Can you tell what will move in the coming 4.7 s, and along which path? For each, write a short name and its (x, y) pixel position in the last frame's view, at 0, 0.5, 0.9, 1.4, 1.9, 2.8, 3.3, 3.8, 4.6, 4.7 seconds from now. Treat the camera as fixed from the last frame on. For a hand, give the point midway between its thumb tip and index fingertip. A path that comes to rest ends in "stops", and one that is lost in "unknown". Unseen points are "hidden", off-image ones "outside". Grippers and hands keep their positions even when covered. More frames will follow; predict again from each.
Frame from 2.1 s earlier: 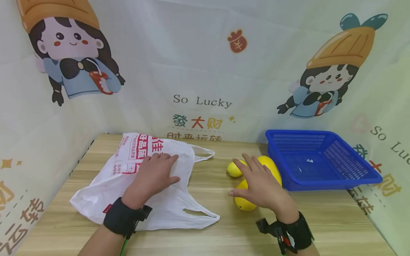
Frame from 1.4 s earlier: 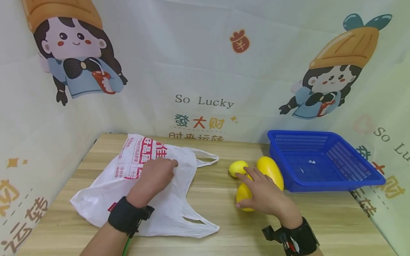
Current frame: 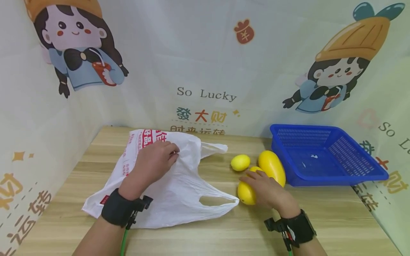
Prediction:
white plastic bag with red print: (163, 182) (171, 183) (177, 182) (176, 182) (177, 182) (178, 184) (178, 185) stops
smaller yellow mango: (249, 187) (249, 188) (248, 189) (245, 190) (245, 178) (222, 165) (216, 164) (206, 163) hidden hidden
left hand: (175, 153) (174, 148) (171, 142) (169, 141) (171, 143) (173, 144) (174, 145) stops
right hand: (239, 185) (239, 185) (235, 188) (235, 186) (234, 174) (211, 165) (204, 163) (191, 163) (200, 155) (196, 154)

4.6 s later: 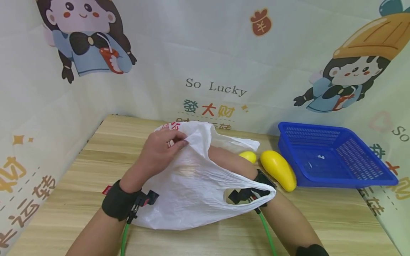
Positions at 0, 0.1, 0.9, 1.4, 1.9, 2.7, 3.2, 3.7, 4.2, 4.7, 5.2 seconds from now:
yellow lemon: (247, 158) (247, 158) (247, 158) (247, 158) (247, 158) (247, 159) (244, 160) (243, 161) (243, 162) (244, 166) (241, 171)
left hand: (183, 141) (183, 141) (182, 140) (183, 140) (179, 139) (172, 137) (172, 137) (173, 138) stops
right hand: (206, 150) (203, 149) (202, 151) (208, 164) (240, 160) (241, 160) (234, 157) (234, 159) (234, 160) (234, 164) (232, 169)

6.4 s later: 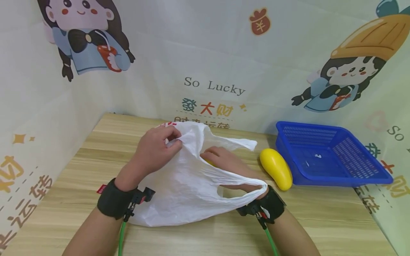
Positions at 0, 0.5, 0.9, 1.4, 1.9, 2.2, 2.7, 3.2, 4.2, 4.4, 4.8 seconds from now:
large yellow mango: (277, 169) (277, 169) (277, 169) (277, 169) (277, 169) (277, 169) (278, 166) (274, 166) (271, 167) (271, 167) (267, 166)
left hand: (175, 140) (176, 141) (176, 141) (173, 140) (175, 141) (177, 142) (182, 145) (185, 147) stops

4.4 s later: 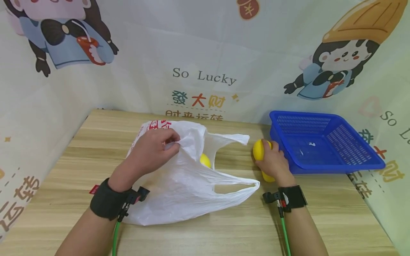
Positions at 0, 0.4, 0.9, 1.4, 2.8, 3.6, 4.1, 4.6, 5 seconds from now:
large yellow mango: (265, 159) (260, 159) (256, 164) (254, 173) (222, 169) (203, 163) hidden hidden hidden
right hand: (251, 149) (247, 148) (242, 153) (234, 162) (205, 162) (180, 154) (181, 147) (186, 151) (175, 144)

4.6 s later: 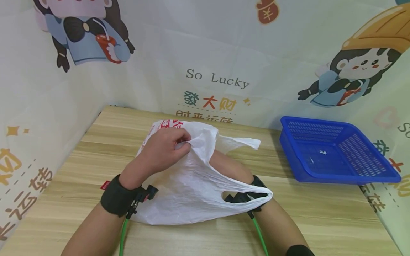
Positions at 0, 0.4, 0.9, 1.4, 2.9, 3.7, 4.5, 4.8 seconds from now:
white plastic bag with red print: (184, 178) (184, 177) (184, 178) (183, 177) (183, 177) (185, 175) (189, 171) (191, 170)
large yellow mango: hidden hidden (213, 165) hidden hidden hidden (201, 185) (201, 185)
right hand: (196, 152) (186, 144) (192, 157) (209, 158) (240, 145) (253, 139) (273, 141) (275, 146)

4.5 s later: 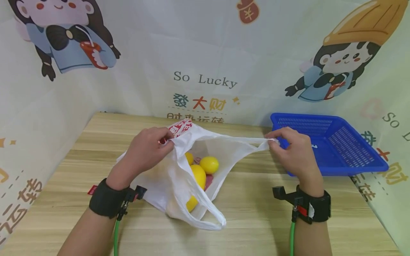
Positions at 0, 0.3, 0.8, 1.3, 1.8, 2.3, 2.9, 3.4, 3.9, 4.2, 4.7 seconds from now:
white plastic bag with red print: (179, 173) (181, 172) (182, 171) (183, 171) (187, 169) (186, 166) (187, 166) (189, 167) (189, 166) (191, 164) (192, 156)
left hand: (170, 141) (168, 140) (168, 141) (172, 141) (173, 139) (169, 168) (178, 205) (190, 205) (188, 199) (188, 184) (186, 158)
right hand: (261, 138) (263, 143) (260, 150) (261, 142) (263, 139) (261, 138) (259, 138) (258, 139) (257, 139) (260, 141) (251, 150)

